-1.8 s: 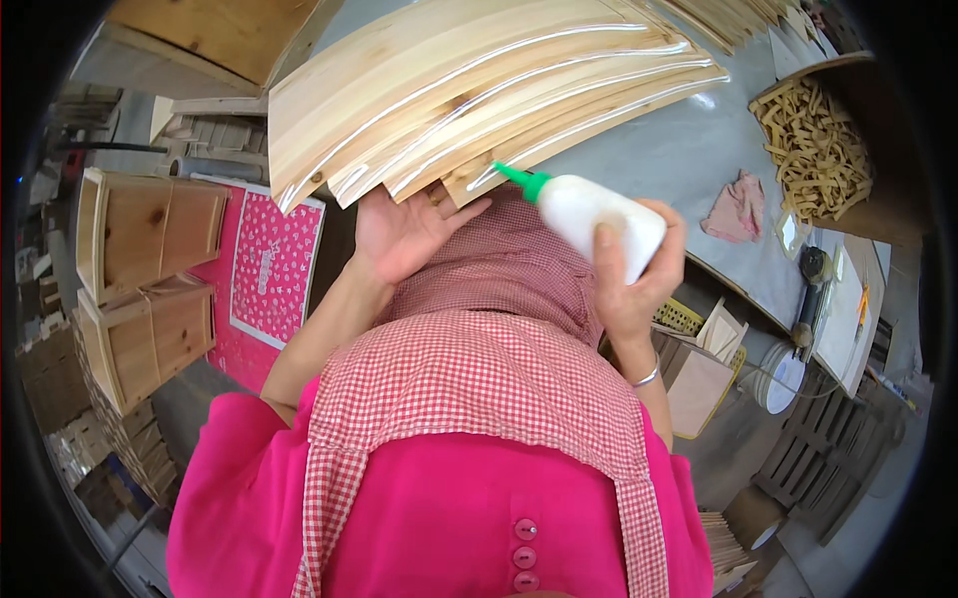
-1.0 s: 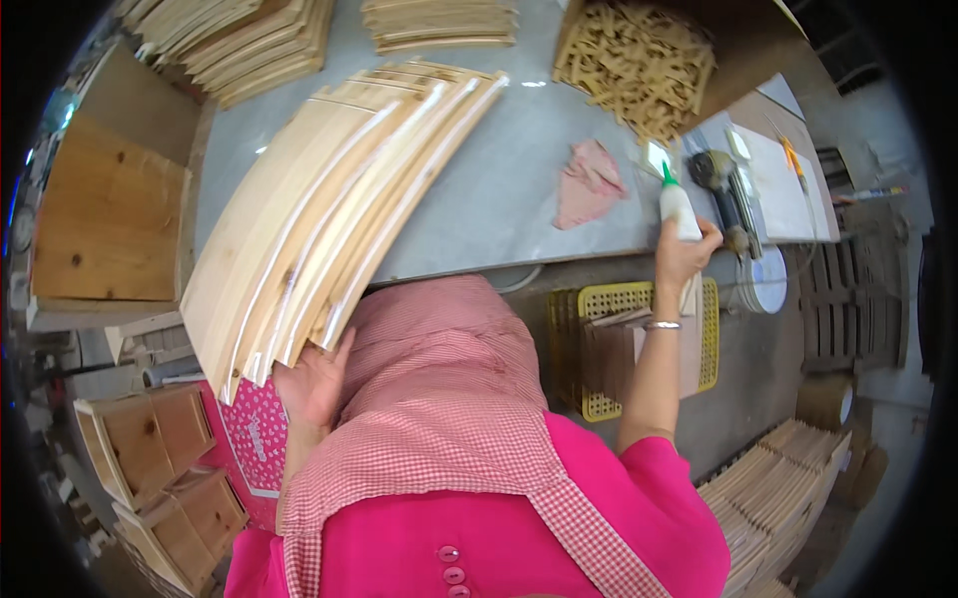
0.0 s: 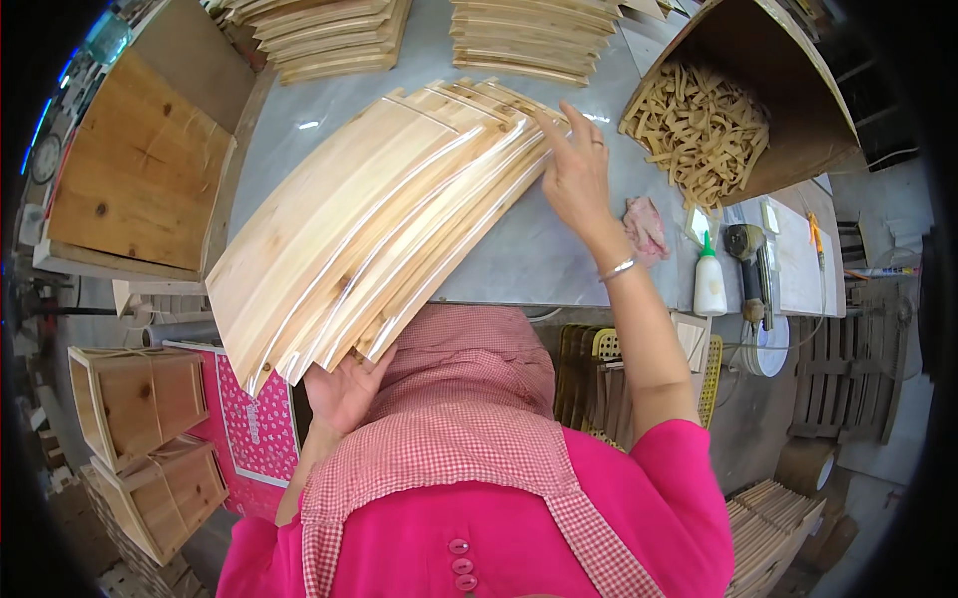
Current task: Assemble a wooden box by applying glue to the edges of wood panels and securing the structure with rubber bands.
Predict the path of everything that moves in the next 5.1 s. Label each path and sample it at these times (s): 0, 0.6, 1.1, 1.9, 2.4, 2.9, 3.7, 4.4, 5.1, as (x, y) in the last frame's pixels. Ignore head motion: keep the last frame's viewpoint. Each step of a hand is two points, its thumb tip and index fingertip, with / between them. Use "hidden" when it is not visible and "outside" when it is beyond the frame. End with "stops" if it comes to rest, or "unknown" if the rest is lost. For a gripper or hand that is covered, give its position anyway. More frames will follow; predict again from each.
pink rag: (645, 229) (645, 229) (645, 229) (645, 229) (636, 231) (630, 238) (641, 226) (632, 234) (631, 256)
pale tapered wood panel: (332, 217) hidden hidden (327, 223) (323, 226) (317, 230) (322, 241) (312, 251) (139, 280)
tapered wood panel with reddish knots: (392, 239) (394, 236) (395, 236) (382, 252) (373, 265) (373, 255) (379, 284) (396, 276) (390, 217)
tapered framed wood panel: (427, 239) (430, 239) (430, 239) (419, 256) (414, 255) (423, 235) (423, 264) (403, 216) (403, 216)
tapered wood panel with dark knots: (457, 244) (456, 246) (460, 245) (443, 266) (444, 263) (447, 257) (445, 267) (468, 253) (468, 253)
right hand: (561, 159)/(543, 117) (542, 165)/(528, 125) (571, 158)/(563, 123) (485, 167)/(477, 133) (645, 249)/(655, 232) (633, 222)/(645, 209) (643, 246)/(656, 230) (616, 252)/(636, 234) (319, 313)/(303, 269)

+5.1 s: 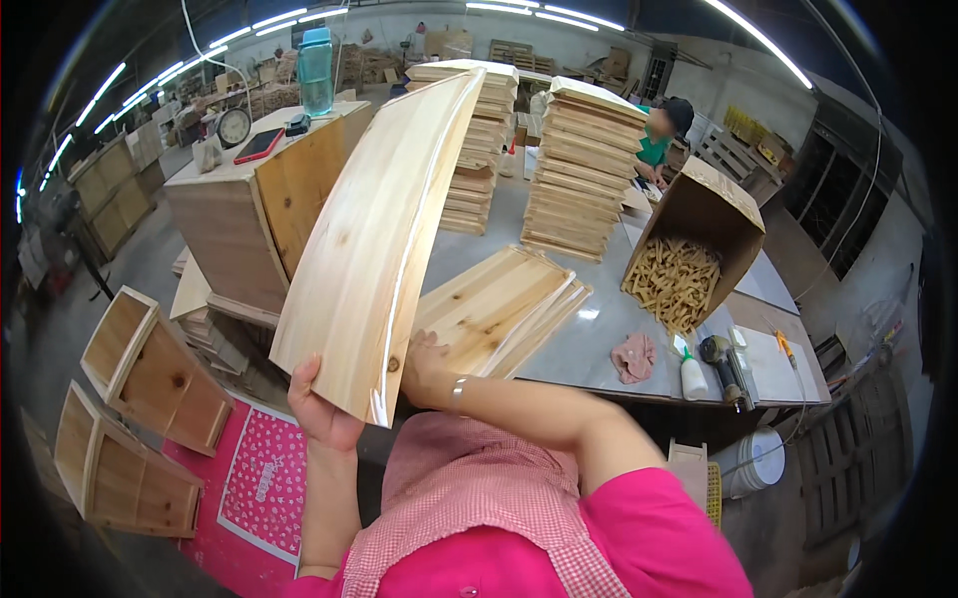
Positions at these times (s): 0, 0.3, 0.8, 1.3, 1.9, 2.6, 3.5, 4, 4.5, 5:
pale tapered wood panel: (374, 239) (345, 231) (375, 215) (385, 226) (369, 266) (363, 277) (430, 312) (444, 281) (476, 292) (463, 286)
tapered wood panel with reddish knots: (486, 311) (541, 216) (614, 61) (591, 88) hidden hidden hidden hidden hidden hidden
tapered framed wood panel: (531, 323) (531, 323) (531, 323) (531, 323) (489, 303) (456, 316) hidden hidden (396, 305) (396, 305)
left hand: (307, 361)/(330, 323) (277, 365)/(302, 327) (310, 333)/(333, 303) (324, 326)/(341, 303) (304, 366)/(323, 339) (296, 372)/(320, 343) (376, 375)/(370, 356) (432, 356)/(408, 332) (468, 370)/(461, 354) (454, 373)/(445, 359)
right hand: (407, 375)/(406, 338) (613, 232)/(607, 219) (666, 99)/(666, 89) (625, 105)/(626, 93) (416, 376)/(413, 334) (419, 391)/(405, 358) (550, 423)/(533, 385) (539, 406)/(527, 367) (536, 407)/(524, 368) (578, 371)/(583, 352)

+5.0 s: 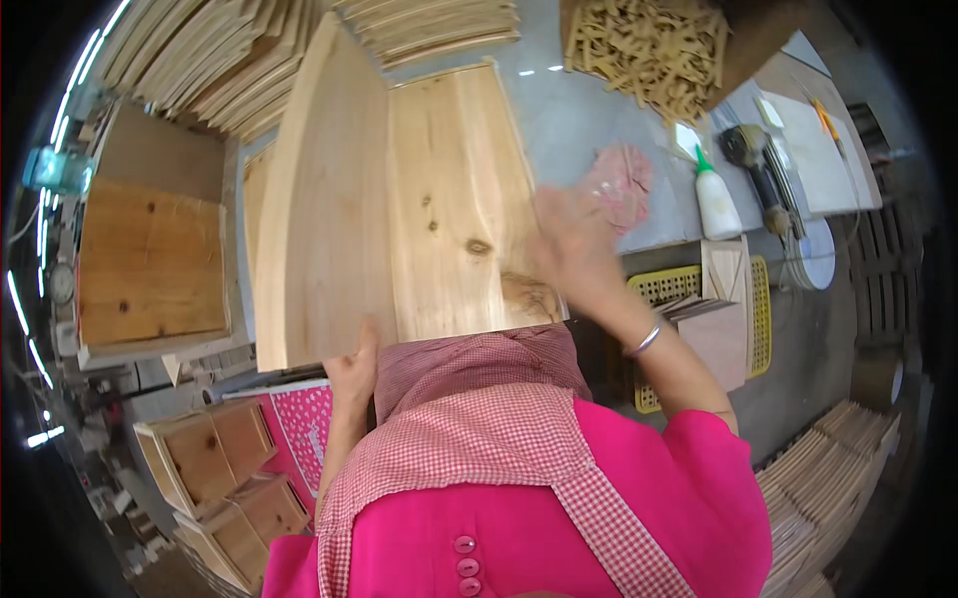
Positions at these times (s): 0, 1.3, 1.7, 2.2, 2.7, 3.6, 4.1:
pale tapered wood panel: (326, 202) (359, 194) (370, 200) (362, 207) (361, 208) (374, 195) (364, 171)
small square plywood piece: hidden (809, 340) (468, 50) (404, 59) (416, 44) (409, 35) (399, 39)
left hand: (370, 323)/(355, 306) (374, 312)/(358, 290) (382, 318)/(373, 301) (381, 323)/(374, 310) (380, 327)/(378, 316) (397, 331)/(382, 312) (394, 356)/(374, 311)
right hand: (535, 246)/(535, 215) (812, 376)/(816, 371) (543, 41)/(545, 42) (458, 29)/(457, 28) (437, 23)/(448, 12) (421, 28)/(439, 11) unknown

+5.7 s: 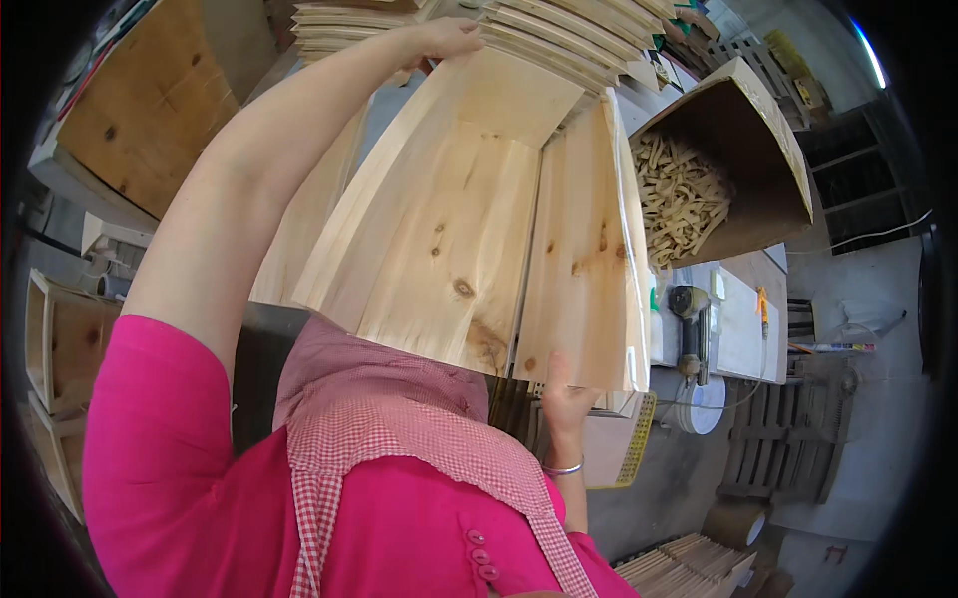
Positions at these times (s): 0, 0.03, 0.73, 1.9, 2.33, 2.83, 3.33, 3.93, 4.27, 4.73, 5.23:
pale tapered wood panel: (382, 187) (381, 185) (400, 195) (307, 225) (307, 225) (307, 225) (307, 225) (307, 225) (301, 324) (323, 327) (344, 318)
tapered wood panel with reddish knots: (587, 254) (583, 251) (579, 253) (582, 225) (581, 229) (561, 255) (504, 392) (504, 392) (504, 392) (504, 392) (527, 386)
tapered framed wood panel: (307, 224) (307, 224) (307, 224) (307, 224) (208, 224) (90, 200) (547, 145) (493, 172) (458, 188) (469, 194) (515, 245)
tapered wood panel with dark knots: (457, 251) (457, 251) (457, 251) (457, 251) (457, 251) (457, 251) (457, 251) (457, 251) (457, 251) (457, 251) (434, 330)
left hand: (487, 46)/(479, 33) (486, 46)/(480, 32) (496, 54)/(479, 60) (232, 292)/(244, 294) (224, 258)/(240, 243) (204, 289)/(169, 204) (504, 315)/(549, 262) (345, 319)/(306, 223) (335, 302)/(328, 223) (342, 296)/(338, 228) (312, 273)/(329, 226)
right hand: (556, 351)/(574, 335) (554, 349)/(571, 333) (533, 361)/(548, 344) (585, 381)/(585, 366) (611, 367)/(618, 342) (614, 409)/(639, 388) (589, 360)/(597, 298) (570, 331)/(561, 278) (557, 322)/(544, 270) (564, 324)/(538, 266) (531, 310)/(530, 293)

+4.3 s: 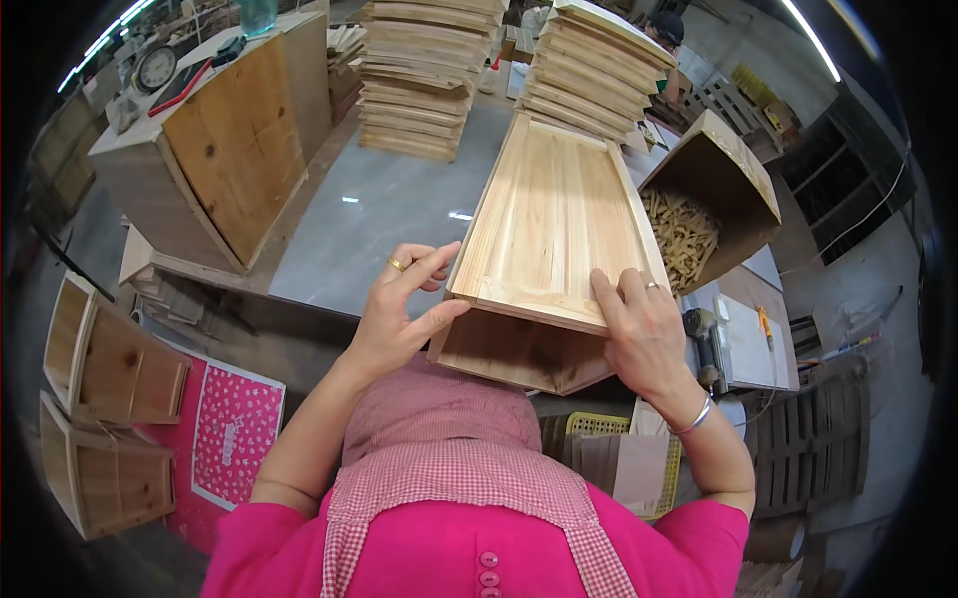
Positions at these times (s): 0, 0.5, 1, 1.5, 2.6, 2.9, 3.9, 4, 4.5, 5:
pale tapered wood panel: (446, 314) (453, 324) (467, 319) (454, 322) (442, 325) (439, 325) hidden hidden (436, 335) (436, 332)
tapered wood panel with reddish knots: (584, 363) (584, 363) (598, 366) (611, 368) (603, 368) (602, 374) hidden hidden hidden (589, 382)
tapered framed wood panel: (557, 221) (561, 225) (574, 247) (568, 238) (559, 234) (554, 236) (540, 246) (533, 246) stops
tapered wood panel with dark knots: (501, 354) (501, 354) (527, 359) (518, 356) (510, 355) (517, 360) hidden hidden (511, 369) (508, 366)
left hand: (460, 307)/(458, 247) (462, 305)/(462, 253) (437, 287)/(456, 251) (446, 301)/(459, 253) (432, 270)/(454, 251) (466, 182)/(468, 174) (479, 196)/(479, 171) (473, 197)/(472, 172) (486, 194)/(483, 172) (491, 194)/(486, 171)
right hand: (617, 314)/(605, 278) (621, 316)/(601, 274) (597, 310)/(596, 297) (633, 358)/(654, 322) (670, 343)/(660, 317) (660, 264)/(655, 240) (675, 227)/(679, 229) (686, 196)/(687, 199) (682, 180)/(678, 187) (696, 173)/(692, 178)

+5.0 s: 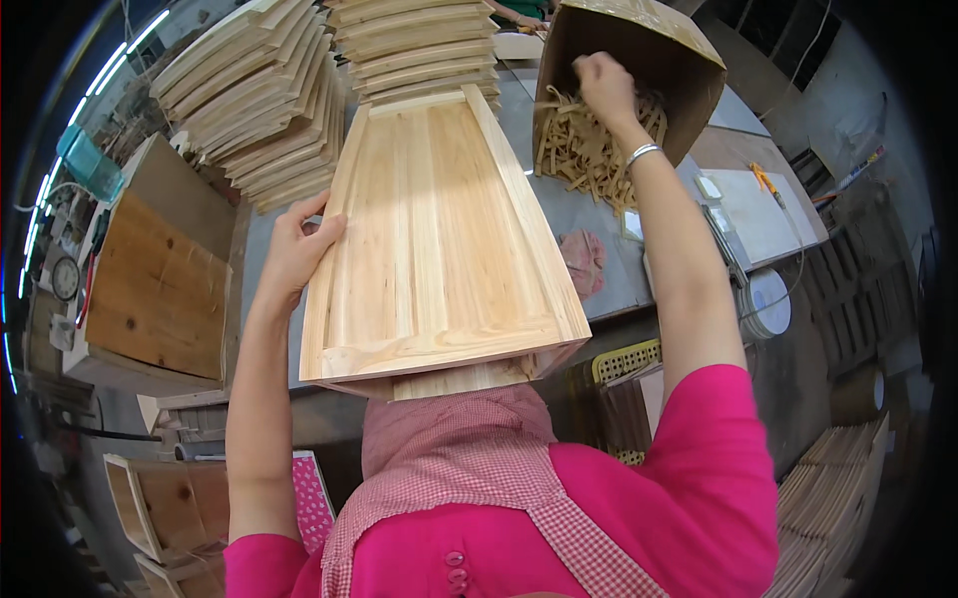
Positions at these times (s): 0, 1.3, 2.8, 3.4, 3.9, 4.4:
tapered framed wood panel: (434, 236) (418, 251) (443, 213) (443, 213) (427, 209) (449, 217)
tan rubber band: (569, 93) (605, 86) (449, 257) (452, 290) (407, 302) (434, 209)
left hand: (345, 223)/(340, 196) (334, 223)/(329, 196) (360, 420)/(363, 397) (349, 403)/(347, 386) (558, 334)/(580, 288) (572, 331)/(587, 291)
right hand: (591, 54)/(593, 61) (592, 93)/(596, 105) (580, 358)/(587, 359) (557, 312)/(566, 282) (570, 281)/(568, 271) (531, 171)/(533, 173)

